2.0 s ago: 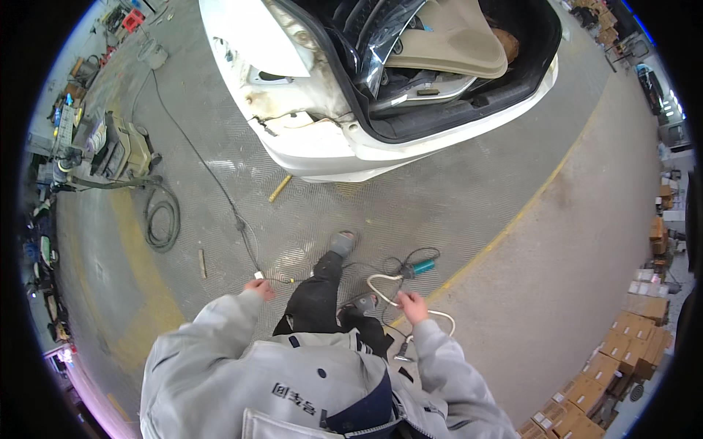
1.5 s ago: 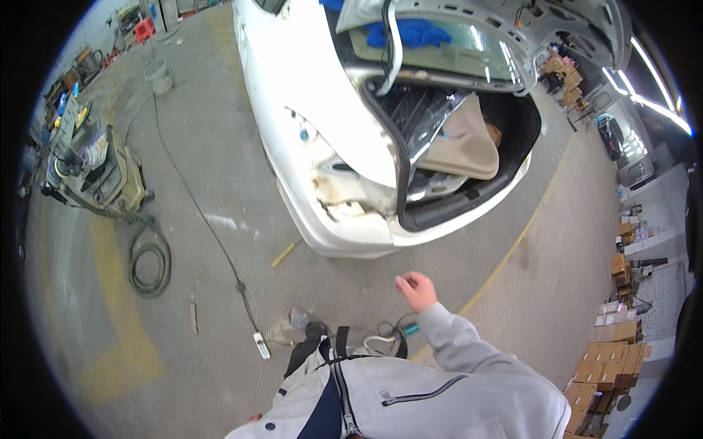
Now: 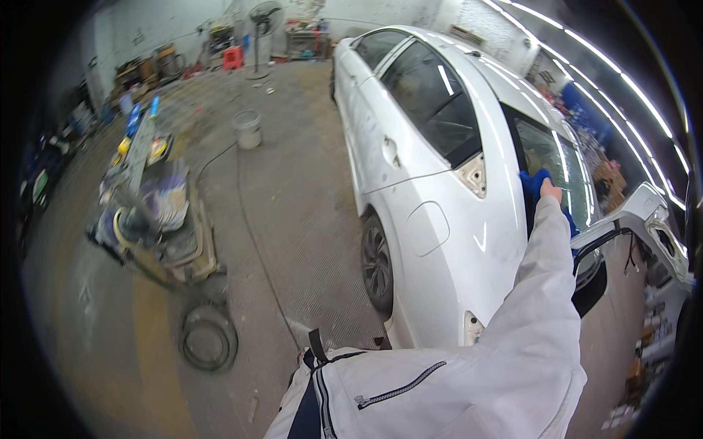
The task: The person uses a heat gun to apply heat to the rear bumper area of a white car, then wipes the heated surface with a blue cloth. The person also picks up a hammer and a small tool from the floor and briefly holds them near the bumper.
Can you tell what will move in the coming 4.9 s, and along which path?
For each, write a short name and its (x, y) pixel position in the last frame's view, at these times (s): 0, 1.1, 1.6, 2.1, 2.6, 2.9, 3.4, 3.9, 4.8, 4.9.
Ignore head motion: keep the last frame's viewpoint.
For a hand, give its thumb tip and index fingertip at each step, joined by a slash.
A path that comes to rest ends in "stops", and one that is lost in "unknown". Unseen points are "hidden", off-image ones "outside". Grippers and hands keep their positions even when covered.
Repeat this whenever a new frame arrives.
blue cloth: (535, 189) (240, 142) (237, 98) (242, 119) (255, 139) (256, 147) (247, 115) (248, 89) (243, 163) (243, 172)
left hand: (262, 416)/(263, 418) (236, 142)/(234, 139) (233, 94)/(238, 90) (235, 111)/(231, 113) (247, 118)/(245, 126) (244, 125)/(243, 132) (236, 93)/(238, 97) (228, 66)/(233, 68) (251, 109)/(257, 120) (255, 117)/(260, 129)
right hand: (544, 179)/(551, 186) (255, 119)/(255, 120) (234, 95)/(230, 102) (245, 116)/(245, 119) (253, 143)/(256, 145) (255, 153)/(258, 155) (254, 118)/(254, 123) (281, 101)/(276, 103) (228, 225)/(231, 226) (224, 236)/(227, 238)

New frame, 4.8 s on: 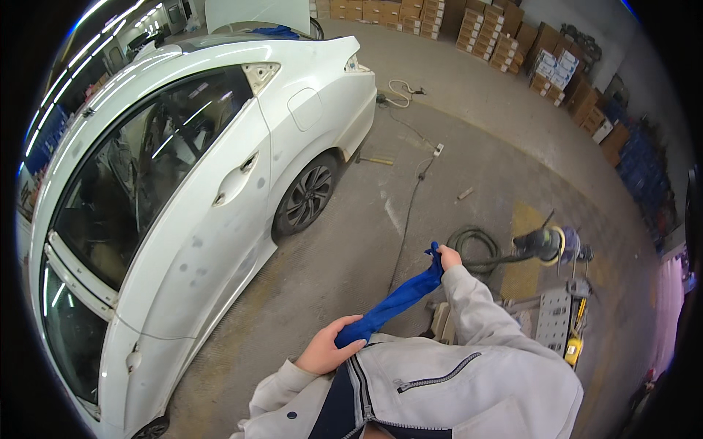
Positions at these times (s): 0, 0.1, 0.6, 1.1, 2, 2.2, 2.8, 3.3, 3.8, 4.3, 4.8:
blue cloth: (398, 299) (404, 279) (423, 172) (422, 84) (392, 52) (390, 55) (393, 60) (391, 64) (391, 64) (392, 79) (392, 65)
left hand: (364, 343)/(361, 318) (367, 314)/(366, 292) (386, 175)/(395, 166) (416, 99)/(420, 94) (409, 50)/(408, 47) (406, 46)/(403, 43) (409, 47)/(403, 45) (408, 52)/(401, 51) (408, 52)/(401, 51) unknown
right hand: (438, 247)/(433, 253) (447, 235)/(443, 240) (468, 151)/(463, 154) (419, 66)/(417, 68) (371, 49)/(369, 52) (368, 59)/(365, 61) (365, 72)/(361, 75) (364, 77)/(359, 78) stops

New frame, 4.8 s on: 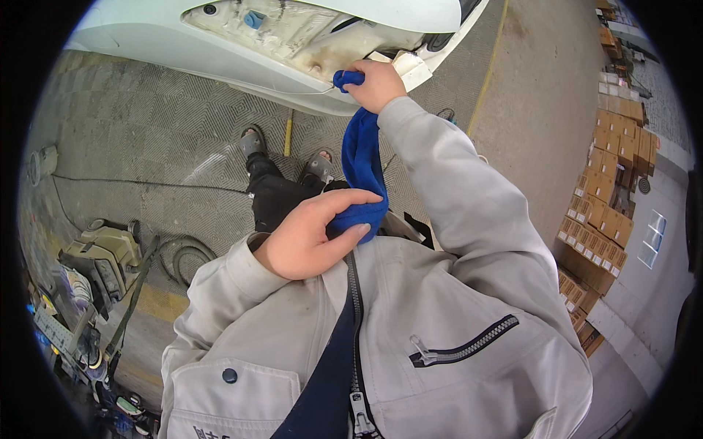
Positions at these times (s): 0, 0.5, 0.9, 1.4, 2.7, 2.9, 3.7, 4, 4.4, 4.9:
blue cloth: (361, 158) (361, 160) (353, 161) (349, 163) (332, 147) (352, 132) (416, 112) stops
left hand: (361, 229)/(377, 201) (357, 231)/(374, 203) (356, 236)/(372, 206) (360, 236)/(372, 207) (333, 199)/(357, 174) (346, 179)/(371, 151) (431, 151)/(429, 128) (439, 156)/(437, 132) (446, 156)/(445, 133) (441, 157)/(443, 131)
right hand: (348, 86)/(350, 73) (354, 86)/(355, 74) (354, 91)/(357, 79) (364, 91)/(365, 79) (335, 96)/(338, 82) (361, 91)/(364, 86) (421, 72)/(429, 66) (427, 53)/(420, 52) (416, 48)/(421, 46) (415, 51)/(422, 47)

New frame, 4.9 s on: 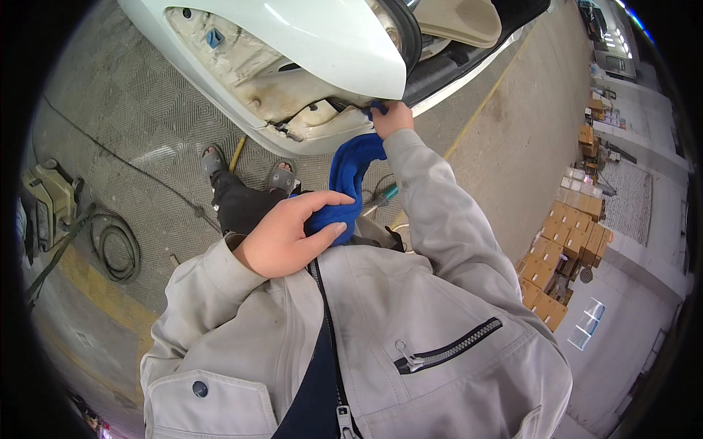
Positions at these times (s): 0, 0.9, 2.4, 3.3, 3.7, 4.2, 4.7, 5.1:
blue cloth: (347, 172) (351, 181) (342, 182) (350, 179) (338, 190) (334, 184) (335, 180) (352, 176)
right hand: (372, 110)/(382, 108) (377, 117)/(379, 109) (367, 124)/(368, 117) (370, 123)/(370, 114) (332, 138)/(331, 122) (328, 137)/(325, 121) (344, 128)/(346, 114) (365, 124)/(363, 109)

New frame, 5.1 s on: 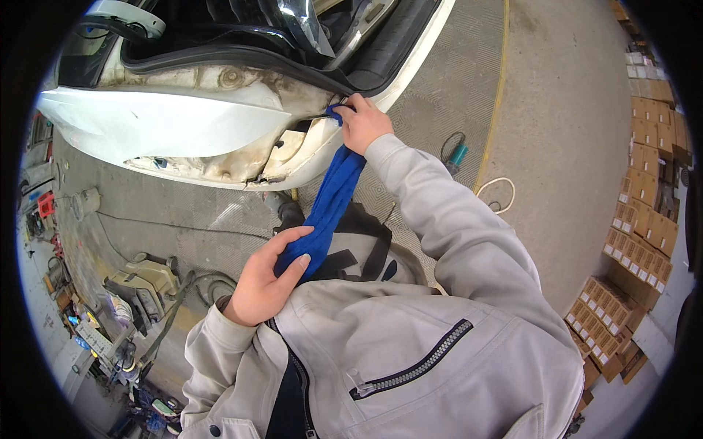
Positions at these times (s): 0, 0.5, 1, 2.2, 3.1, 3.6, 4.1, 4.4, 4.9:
blue cloth: (335, 192) (333, 190) (333, 195) (331, 202) (338, 188) (331, 194) (333, 197) (322, 209) (337, 193)
left hand: (307, 260)/(311, 231) (305, 260)/(307, 233) (315, 248)/(317, 223) (313, 260)/(316, 234) (308, 250)/(312, 227) (304, 262)/(306, 235) stops
right hand: (345, 124)/(337, 110) (338, 132)/(333, 118) (328, 136)/(322, 122) (335, 138)/(330, 125) (341, 129)/(331, 117) (351, 115)/(343, 105) (344, 128)/(333, 116) (327, 147)/(317, 136) (354, 111)/(346, 102)

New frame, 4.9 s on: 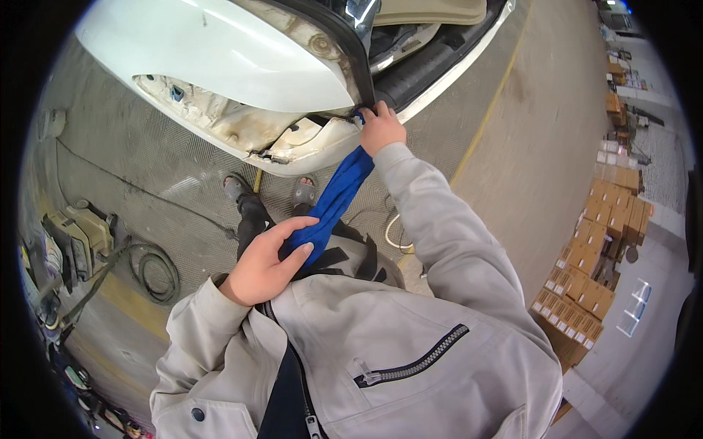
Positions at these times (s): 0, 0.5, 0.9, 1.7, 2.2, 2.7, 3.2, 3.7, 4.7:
blue cloth: (338, 192) (318, 197) (334, 191) (301, 223) (309, 222) (310, 223) (303, 219) (297, 218) (281, 181)
left hand: (309, 248)/(315, 222) (314, 246)/(319, 221) (314, 245)/(321, 220) (312, 248)/(318, 230) (304, 247)/(311, 228) (304, 241)/(311, 221) (309, 239)/(314, 220) (301, 236)/(305, 219) (266, 174)/(261, 160)
right hand: (366, 124)/(361, 113) (327, 151)/(320, 138) (369, 130)/(363, 121) (275, 174)/(266, 163) (275, 167)/(269, 157) (278, 165)/(269, 158) (265, 172)/(256, 166) (269, 166)/(260, 160) (285, 155)/(286, 144)

